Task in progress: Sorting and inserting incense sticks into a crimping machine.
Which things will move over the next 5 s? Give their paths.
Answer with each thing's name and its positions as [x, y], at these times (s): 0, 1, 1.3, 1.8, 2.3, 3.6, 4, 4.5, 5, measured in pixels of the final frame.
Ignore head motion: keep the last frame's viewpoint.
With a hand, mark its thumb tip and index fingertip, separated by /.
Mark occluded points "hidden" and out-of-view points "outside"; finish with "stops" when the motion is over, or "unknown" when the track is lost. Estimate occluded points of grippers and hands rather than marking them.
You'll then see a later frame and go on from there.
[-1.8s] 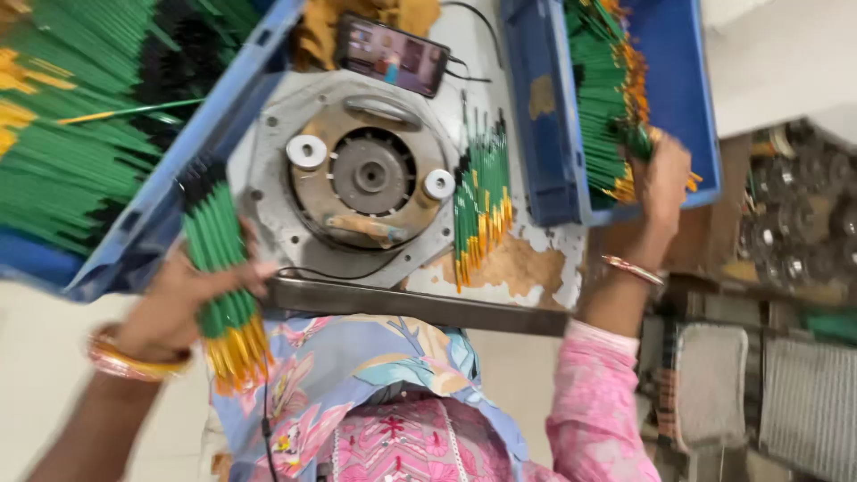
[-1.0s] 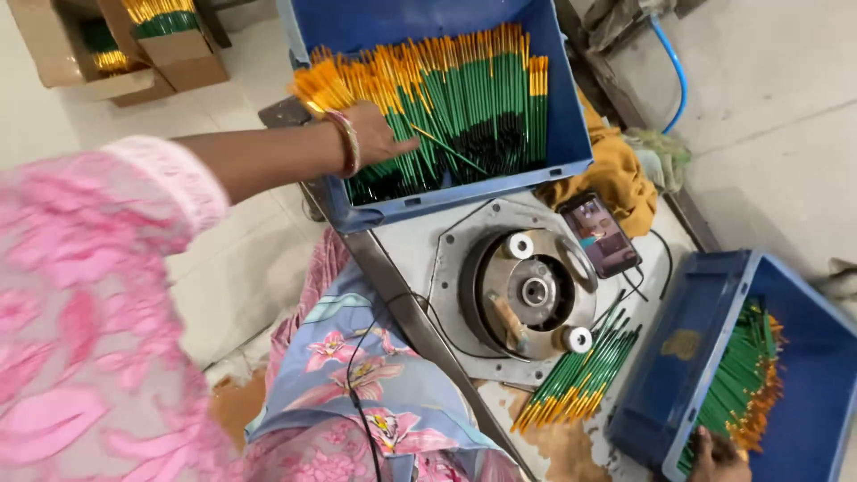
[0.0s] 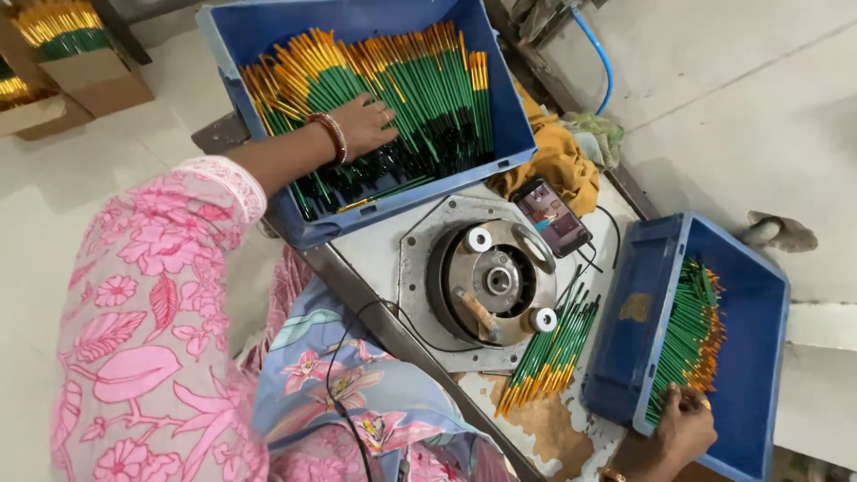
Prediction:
large bundle of green sticks with orange tips: [337, 96] [393, 88] [368, 75] [353, 118] [436, 372] [392, 338] [393, 335] [418, 335] [403, 325]
small bundle of green sticks with orange tips: [690, 399] [690, 416] [689, 421] [687, 405] hidden hidden hidden hidden hidden
small bundle of green sticks with orange tips: hidden hidden hidden hidden hidden [521, 305] [524, 302] [488, 333] [582, 334]
left hand: [368, 143]/[383, 133] [425, 89]/[420, 42] [387, 93]/[374, 49] [324, 43]/[328, 50] [442, 355]/[457, 322] [426, 320]/[424, 299] [425, 317]/[422, 294] [448, 352]/[454, 312] [437, 320]/[433, 299]
right hand: [674, 385]/[677, 394] [676, 398]/[679, 406] [674, 403]/[674, 410] [666, 385]/[674, 393] [453, 309]/[454, 306] [529, 299]/[526, 303] [524, 298]/[526, 301] [481, 340]/[476, 336] [602, 339]/[585, 340]

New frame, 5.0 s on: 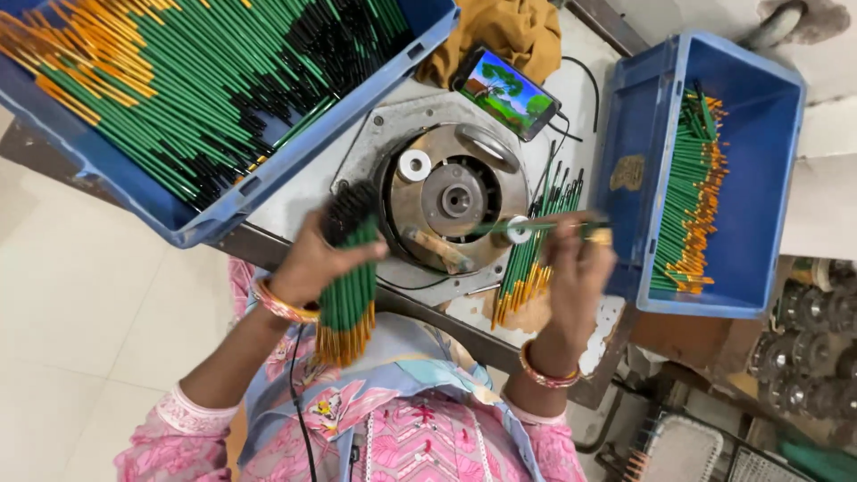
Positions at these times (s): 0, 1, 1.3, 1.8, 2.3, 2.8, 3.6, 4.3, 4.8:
large bundle of green sticks with orange tips: [348, 274] [354, 291] [364, 286] [347, 289] [360, 288] [347, 255] [351, 233] [354, 189] [359, 199]
small bundle of green sticks with orange tips: [549, 224] [480, 195] [435, 264] [480, 187] [487, 181] [547, 207] [468, 159] [463, 150] [457, 153]
left hand: [383, 258]/[374, 233] [384, 263]/[373, 223] [401, 291]/[403, 243] [376, 259]/[374, 226] [387, 260]/[382, 227] [374, 227]/[360, 199] [374, 221]/[368, 197] [372, 200]/[363, 178] [374, 212]/[367, 175]
right hand: [571, 224]/[554, 228] [469, 201]/[474, 194] [420, 272]/[425, 254] [476, 196]/[484, 183] [483, 187]/[491, 174] [509, 209]/[511, 201] [471, 176]/[475, 162] [463, 163]/[473, 147] [459, 165]/[468, 151]

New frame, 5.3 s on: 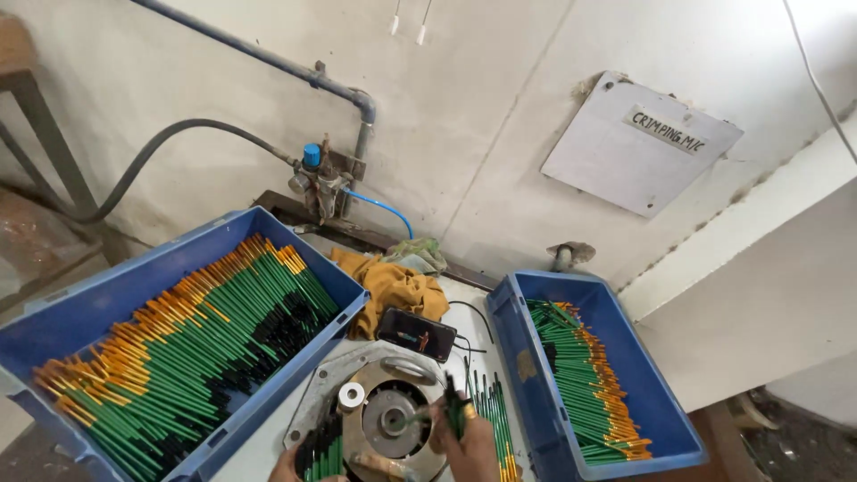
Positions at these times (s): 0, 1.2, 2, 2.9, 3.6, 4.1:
small bundle of green sticks with orange tips: [454, 408] [432, 465] [414, 427] [419, 430] outside [422, 436]
right hand: [420, 425]/[422, 411] [415, 475]/[420, 463] [422, 442]/[423, 419] [429, 447]/[427, 421] outside [431, 447]/[429, 422]

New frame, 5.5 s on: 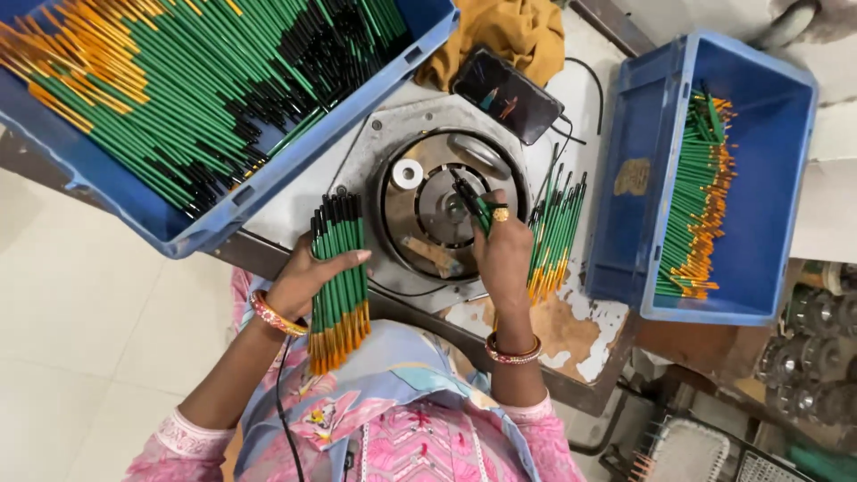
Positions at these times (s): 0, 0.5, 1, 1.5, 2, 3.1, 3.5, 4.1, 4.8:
large bundle of green sticks with orange tips: [339, 284] [340, 296] [348, 286] [343, 281] [368, 275] [352, 288] [354, 275] [349, 284] [351, 277]
small bundle of green sticks with orange tips: [475, 205] [487, 218] [492, 215] [468, 197] [425, 261] [495, 216] [534, 224] [465, 196] [530, 211]
left hand: [363, 256]/[358, 248] [374, 277]/[365, 249] [381, 254]/[374, 237] [365, 257]/[360, 245] [392, 286]/[395, 239] [382, 272]/[375, 242] [384, 258]/[379, 241] [370, 258]/[362, 240] [385, 249]/[376, 238]
right hand: [475, 215]/[485, 196] [465, 212]/[475, 208] [485, 213]/[495, 201] [466, 208]/[481, 192] [420, 260]/[431, 239] [464, 217]/[477, 199] [494, 222]/[500, 206] [465, 211]/[486, 180] [497, 217]/[502, 198]

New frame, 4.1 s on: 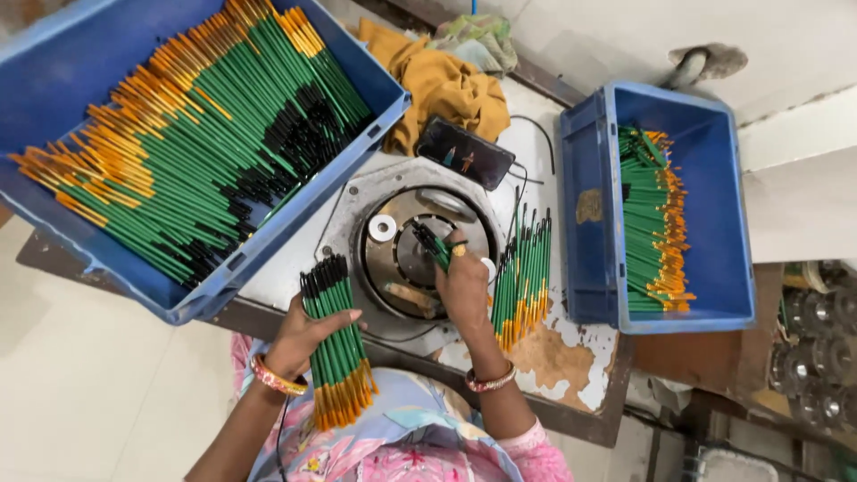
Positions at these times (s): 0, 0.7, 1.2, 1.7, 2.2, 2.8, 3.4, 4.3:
large bundle of green sticks with orange tips: [336, 343] [336, 335] [336, 339] [349, 323] [339, 344] [333, 336] [341, 352] [345, 330]
small bundle of green sticks with orange tips: [437, 249] [490, 256] [441, 245] [415, 300] [443, 247] [448, 237] [443, 246] [401, 312]
left hand: [353, 315]/[345, 300] [365, 305]/[357, 296] [350, 308]/[345, 291] [372, 335]/[374, 292] [348, 297]/[341, 289] [355, 319]/[349, 300] [356, 311]/[360, 304] [370, 336]/[367, 304]
right hand: [439, 262]/[453, 232] [462, 264]/[463, 246] [442, 260]/[458, 229] [406, 296]/[414, 275] [447, 263]/[455, 230] [440, 252]/[452, 230] [450, 259]/[458, 237] [395, 306]/[403, 287]

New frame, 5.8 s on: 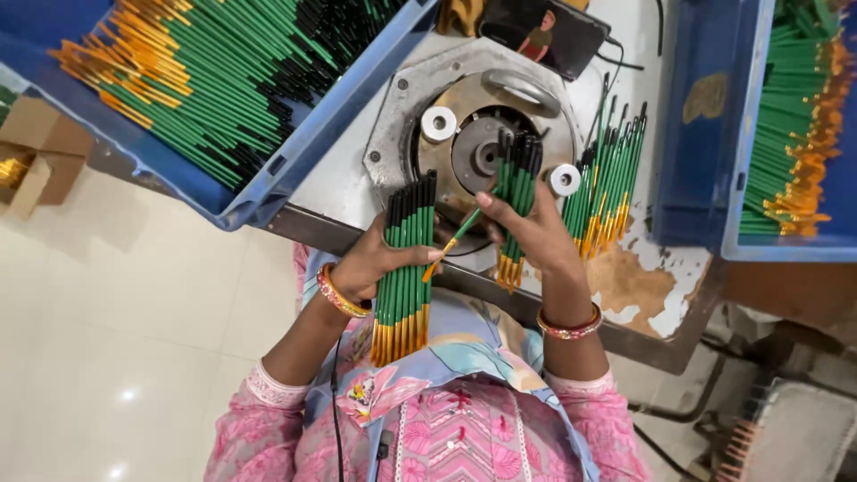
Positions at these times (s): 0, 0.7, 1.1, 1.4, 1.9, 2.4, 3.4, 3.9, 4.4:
large bundle of green sticks with orange tips: [404, 270] [383, 262] [378, 252] [387, 244] [386, 242] [378, 239] [366, 253] stops
small bundle of green sticks with orange tips: [516, 204] [546, 195] [739, 195] [779, 201] hidden hidden hidden hidden hidden
single green stick with orange tip: [458, 234] [607, 142] [679, 98] [633, 11] [624, 16] outside [497, 195] [517, 154] [513, 146]
left hand: [435, 256]/[433, 231] [403, 238]/[398, 205] [381, 202]/[389, 198] [400, 211]/[400, 194] [399, 213]/[393, 200] [394, 214]/[392, 204] [397, 233]/[390, 198] [375, 223]/[378, 215] [376, 228]/[378, 216]
right hand: [482, 198]/[490, 198] [539, 196]/[541, 181] [737, 195]/[748, 167] [725, 174]/[731, 158] [661, 20]/[666, 5] [712, 0]/outside [505, 182]/[502, 189] [518, 153]/[519, 154] [495, 141]/[501, 143]

